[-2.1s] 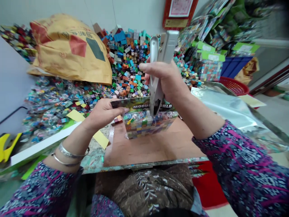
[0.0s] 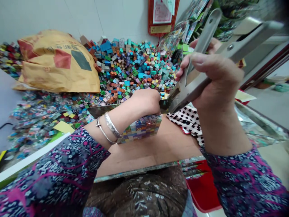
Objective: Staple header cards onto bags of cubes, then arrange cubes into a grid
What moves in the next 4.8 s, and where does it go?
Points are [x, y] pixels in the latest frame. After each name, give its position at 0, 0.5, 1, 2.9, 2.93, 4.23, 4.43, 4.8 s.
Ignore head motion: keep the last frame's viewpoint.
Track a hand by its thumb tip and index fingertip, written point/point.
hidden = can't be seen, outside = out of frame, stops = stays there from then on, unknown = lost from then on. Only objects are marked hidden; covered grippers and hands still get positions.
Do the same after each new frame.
silver plier stapler: [210, 66] [239, 74] [233, 74] [174, 78] [174, 78] [172, 130] [172, 134] [172, 134]
left hand: [160, 114]/[154, 106] [158, 110]/[160, 109] [153, 109]/[147, 109] [147, 110]/[151, 106] [146, 111]/[149, 108] [145, 113]/[141, 110] [144, 111]/[140, 111] [139, 116]/[134, 112]
right hand: [193, 59]/[195, 47] [236, 56]/[237, 43] [235, 57]/[238, 45] [158, 68]/[163, 67] [158, 69]/[164, 67] unknown

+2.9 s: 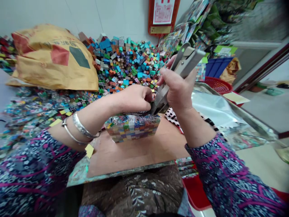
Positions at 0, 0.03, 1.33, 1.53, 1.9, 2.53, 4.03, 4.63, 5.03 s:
silver plier stapler: [174, 78] [174, 78] [170, 131] [170, 134] stops
white and orange sticker label: hidden hidden hidden hidden hidden hidden [116, 180] [123, 166] [113, 178]
yellow sticker backing paper: [89, 150] [89, 150] [89, 150] [89, 150] [89, 150] [89, 150] [101, 175] [103, 200] [113, 195]
left hand: [146, 109]/[150, 106] [146, 111]/[148, 107] [144, 112]/[140, 109] [144, 111]/[139, 110] [138, 115]/[133, 111] [126, 106]/[127, 95] [104, 180]/[107, 162] [116, 184]/[120, 190] [114, 189]/[122, 197]

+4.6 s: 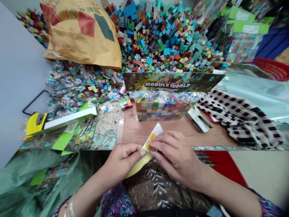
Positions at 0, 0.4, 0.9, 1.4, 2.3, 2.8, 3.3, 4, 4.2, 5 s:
white and orange sticker label: [153, 139] [145, 147] [151, 143] [156, 145] [152, 142] [144, 145] [150, 146] [161, 153] [157, 154] [170, 122]
yellow sticker backing paper: [139, 163] [150, 160] [158, 155] [159, 152] [124, 157] hidden hidden hidden hidden hidden
left hand: [147, 153]/[148, 159] [147, 156]/[153, 165] [154, 151]/[159, 160] [156, 148]/[157, 159] [120, 155]/[116, 165] [123, 137]/[137, 160] unknown
right hand: [155, 151]/[151, 146] [157, 157]/[151, 155] [165, 151]/[158, 153] [162, 148]/[157, 152] [163, 136]/[160, 139] [161, 150]/[156, 145] [172, 157]/[166, 150] [157, 147]/[147, 141] [156, 152]/[150, 151] [188, 122]/[184, 123]

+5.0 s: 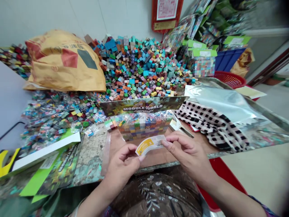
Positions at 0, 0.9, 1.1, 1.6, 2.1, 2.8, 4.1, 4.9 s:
bag of cubes with Module World header card: [144, 118] [144, 118] [144, 118] [149, 119] [151, 119] [152, 118] [150, 120] [148, 120]
white and orange sticker label: [151, 145] [177, 117] [174, 110] [169, 106] [168, 105] [167, 102] [165, 102] hidden
left hand: [145, 155]/[140, 154] [143, 121]/[142, 110] [148, 112]/[147, 91] [150, 110]/[151, 94] [154, 108]/[151, 99] [157, 104]/[152, 103] [157, 104]/[151, 104] [131, 105]/[121, 107]
right hand: [164, 143]/[162, 144] [191, 119]/[191, 118] [187, 110]/[187, 110] [181, 105]/[181, 105] [180, 105]/[180, 105] [170, 107]/[181, 91] [167, 106]/[164, 98] [151, 104]/[156, 107]

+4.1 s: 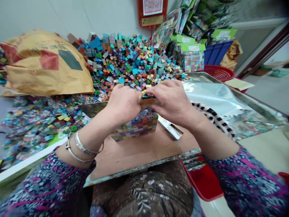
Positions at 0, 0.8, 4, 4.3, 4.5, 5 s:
bag of cubes with Module World header card: [135, 121] [133, 121] [203, 176] [205, 177] [200, 179] [200, 179]
left hand: [140, 104]/[136, 104] [113, 107]/[104, 110] [165, 164]/[169, 151] [167, 166]/[169, 151] [167, 167]/[169, 152] [167, 169]/[167, 154]
right hand: [151, 105]/[146, 97] [134, 105]/[138, 108] [194, 177]/[197, 176] [194, 175]/[196, 173] [207, 170]/[209, 170] [169, 130]/[177, 119]

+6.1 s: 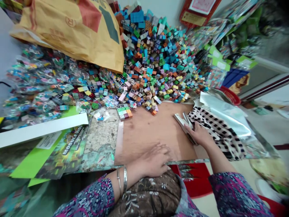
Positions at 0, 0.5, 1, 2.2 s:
silver plier stapler: [186, 127] [206, 124] stops
black and white checkered cloth: [218, 133] [219, 129] [217, 137] outside
left hand: [169, 170]/[172, 162] [175, 165]/[177, 155] [209, 127]/[204, 134] outside
right hand: [185, 125]/[194, 124] [201, 121]/[200, 122] [237, 135]/[226, 135] outside

